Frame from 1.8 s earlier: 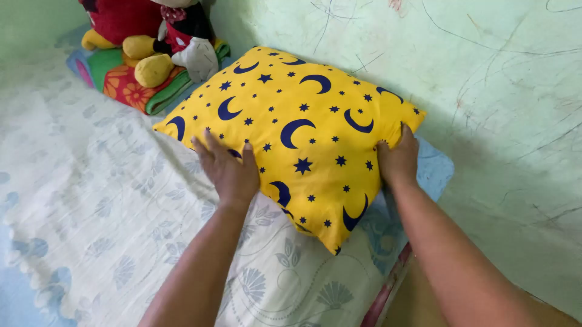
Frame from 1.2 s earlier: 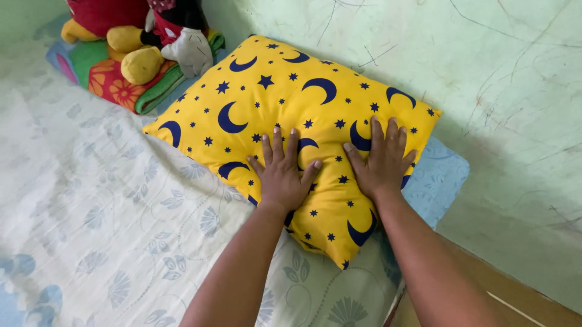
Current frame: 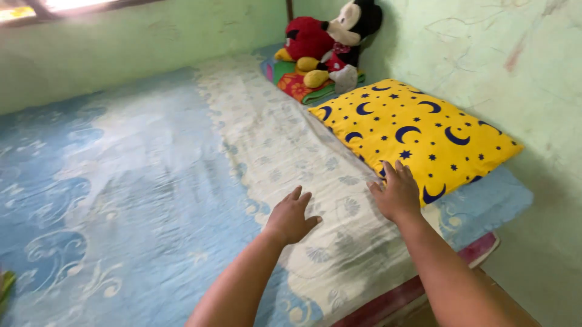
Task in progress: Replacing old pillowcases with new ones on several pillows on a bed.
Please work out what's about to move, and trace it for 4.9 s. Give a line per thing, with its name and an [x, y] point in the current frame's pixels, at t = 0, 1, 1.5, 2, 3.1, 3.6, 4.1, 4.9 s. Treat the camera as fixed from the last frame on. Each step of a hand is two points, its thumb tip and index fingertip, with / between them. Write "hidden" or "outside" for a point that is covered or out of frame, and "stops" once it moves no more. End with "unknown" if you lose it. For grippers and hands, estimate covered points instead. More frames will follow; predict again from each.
white truck-and-dinosaur pillowcase: hidden outside outside outside outside outside outside [66, 294]
left hand: [320, 220]/[308, 192] outside outside outside outside outside outside unknown
right hand: [370, 185]/[386, 162] [91, 285]/[98, 245] outside outside outside outside [60, 249]/[73, 246] [184, 140]/[190, 136]

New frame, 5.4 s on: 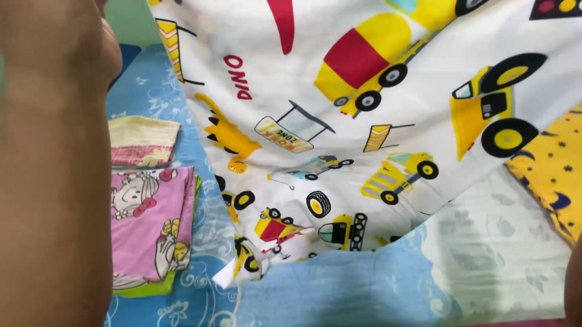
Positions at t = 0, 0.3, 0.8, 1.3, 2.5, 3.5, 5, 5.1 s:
white truck-and-dinosaur pillowcase: [343, 159] [337, 133] [306, 124] [313, 158] [311, 138] [318, 188] [317, 217] [316, 220]

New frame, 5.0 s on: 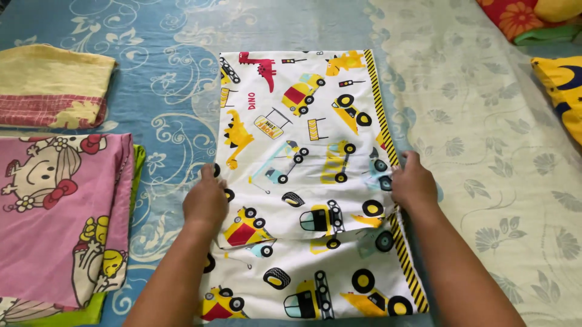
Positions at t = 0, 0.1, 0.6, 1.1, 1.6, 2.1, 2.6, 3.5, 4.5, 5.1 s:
left hand: [225, 183]/[212, 170] [226, 184]/[213, 169] [276, 167]/[255, 143] [295, 152]/[280, 128] [283, 149]/[264, 125] [306, 125]/[288, 103] [280, 103]/[262, 82] [264, 85]/[245, 69] [289, 131]/[272, 108] [268, 231]/[253, 197]
right hand: [394, 169]/[405, 156] [396, 168]/[407, 157] [348, 166]/[363, 138] [326, 148]/[340, 120] [317, 120]/[329, 93] [340, 110]/[358, 88] [330, 110]/[345, 86] [327, 91]/[343, 67] [353, 164]/[367, 132] [359, 227]/[375, 190]

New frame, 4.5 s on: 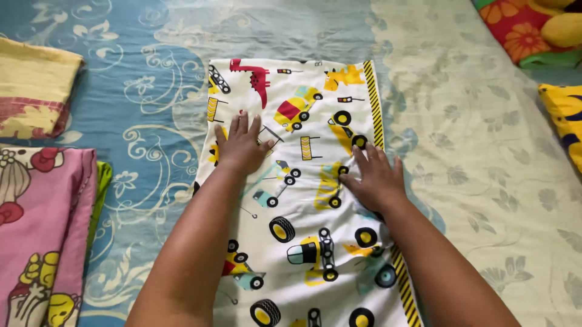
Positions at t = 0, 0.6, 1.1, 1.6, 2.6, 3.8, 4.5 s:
white truck-and-dinosaur pillowcase: [300, 195] [300, 195] [286, 210] outside stops
left hand: [274, 139]/[257, 113] [245, 253]/[230, 214] [177, 315]/[134, 287] outside outside unknown
right hand: [342, 176]/[358, 143] [345, 250]/[364, 210] [403, 311]/[433, 283] outside/[382, 326] outside unknown

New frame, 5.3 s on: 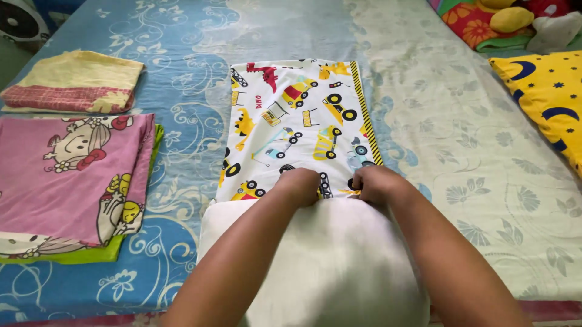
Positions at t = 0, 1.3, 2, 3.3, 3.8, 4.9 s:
white truck-and-dinosaur pillowcase: [296, 132] [281, 142] [256, 175] [259, 216] [293, 135] [272, 220]
plain white pillow: [323, 268] [323, 268] [323, 268] [305, 298] [325, 232] [310, 273]
left hand: [310, 196]/[310, 192] [200, 209]/[199, 201] [185, 250]/[195, 237] [191, 269]/[190, 257] [175, 169]/[174, 177] [220, 225]/[219, 211]
right hand: [353, 202]/[354, 188] [372, 188]/[374, 184] [387, 198]/[371, 192] [376, 239]/[374, 221] [394, 163]/[394, 165] [368, 218]/[372, 194]

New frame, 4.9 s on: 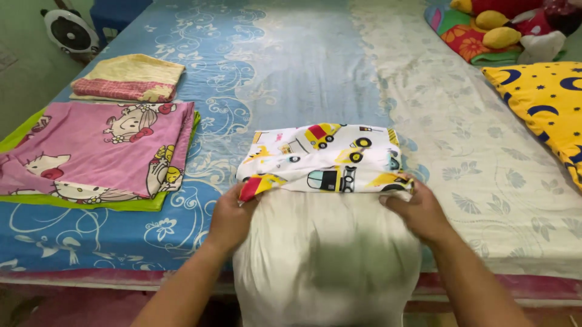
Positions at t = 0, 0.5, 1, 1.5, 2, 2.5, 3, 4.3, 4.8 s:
white truck-and-dinosaur pillowcase: [323, 159] [322, 92] [322, 127] [331, 96] [325, 98] [322, 121] [324, 125] [325, 119] [326, 128]
plain white pillow: [327, 250] [322, 187] [326, 211] [333, 191] [327, 194] [322, 215] [328, 221] [320, 213] [323, 219]
left hand: [257, 193]/[256, 183] [265, 113]/[267, 106] [260, 157]/[269, 149] [274, 139]/[275, 122] [257, 134]/[266, 113] [251, 165]/[266, 148] [264, 168]/[261, 155] [256, 167]/[259, 161] [271, 171]/[262, 159]
right hand: [384, 195]/[387, 175] [380, 114]/[383, 112] [392, 166]/[388, 159] [384, 150]/[384, 138] [392, 136]/[392, 123] [392, 171]/[386, 159] [387, 163]/[388, 150] [390, 171]/[394, 167] [389, 173]/[391, 165]

